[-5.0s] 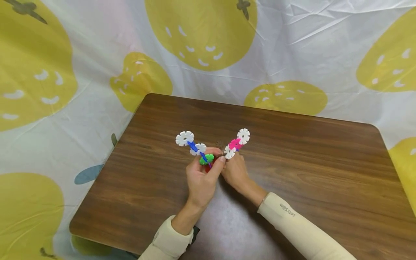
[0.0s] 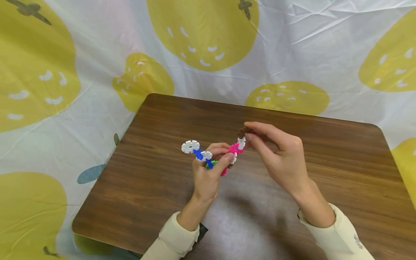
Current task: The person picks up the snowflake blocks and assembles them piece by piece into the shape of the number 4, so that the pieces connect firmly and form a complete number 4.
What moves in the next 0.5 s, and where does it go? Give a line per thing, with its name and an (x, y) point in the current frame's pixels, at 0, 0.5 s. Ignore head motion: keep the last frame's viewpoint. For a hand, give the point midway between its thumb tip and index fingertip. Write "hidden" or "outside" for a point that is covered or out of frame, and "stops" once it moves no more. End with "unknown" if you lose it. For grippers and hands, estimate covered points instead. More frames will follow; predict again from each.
right hand: (247, 132) (260, 126)

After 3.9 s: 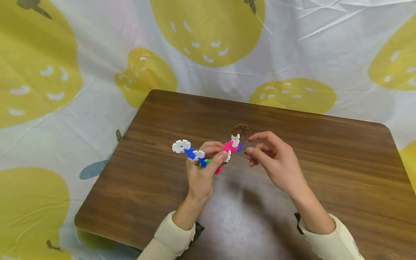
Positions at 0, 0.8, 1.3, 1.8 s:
brown snowflake block: (248, 146) (246, 147) (244, 148) (239, 149)

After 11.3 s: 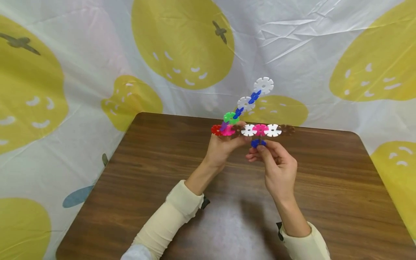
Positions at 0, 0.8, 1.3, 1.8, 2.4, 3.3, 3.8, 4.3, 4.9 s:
multicolored snowflake block assembly: (244, 123) (242, 124) (243, 124) (240, 123) (237, 122) stops
brown snowflake block: (287, 130) (282, 133) (284, 134) (281, 131) (278, 129) stops
brown snowflake block: (260, 137) (255, 139) (257, 140) (254, 138) (251, 137) stops
blue snowflake block: (259, 144) (254, 145) (255, 145) (253, 144) (251, 143) stops
right hand: (258, 145) (253, 146) (253, 146) (255, 147) (256, 147) (220, 165) unknown

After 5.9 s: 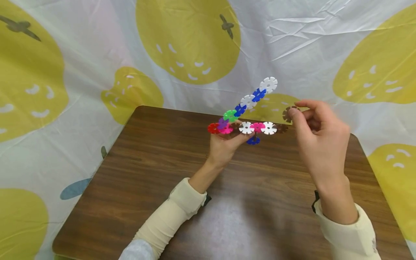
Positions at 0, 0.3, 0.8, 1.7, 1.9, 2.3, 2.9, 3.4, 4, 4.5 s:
brown snowflake block: (291, 114) (270, 115) (264, 115) (262, 115) (261, 115) (261, 116) stops
right hand: (291, 109) (272, 109) (264, 111) (262, 114) (262, 114) (261, 113) (259, 118) stops

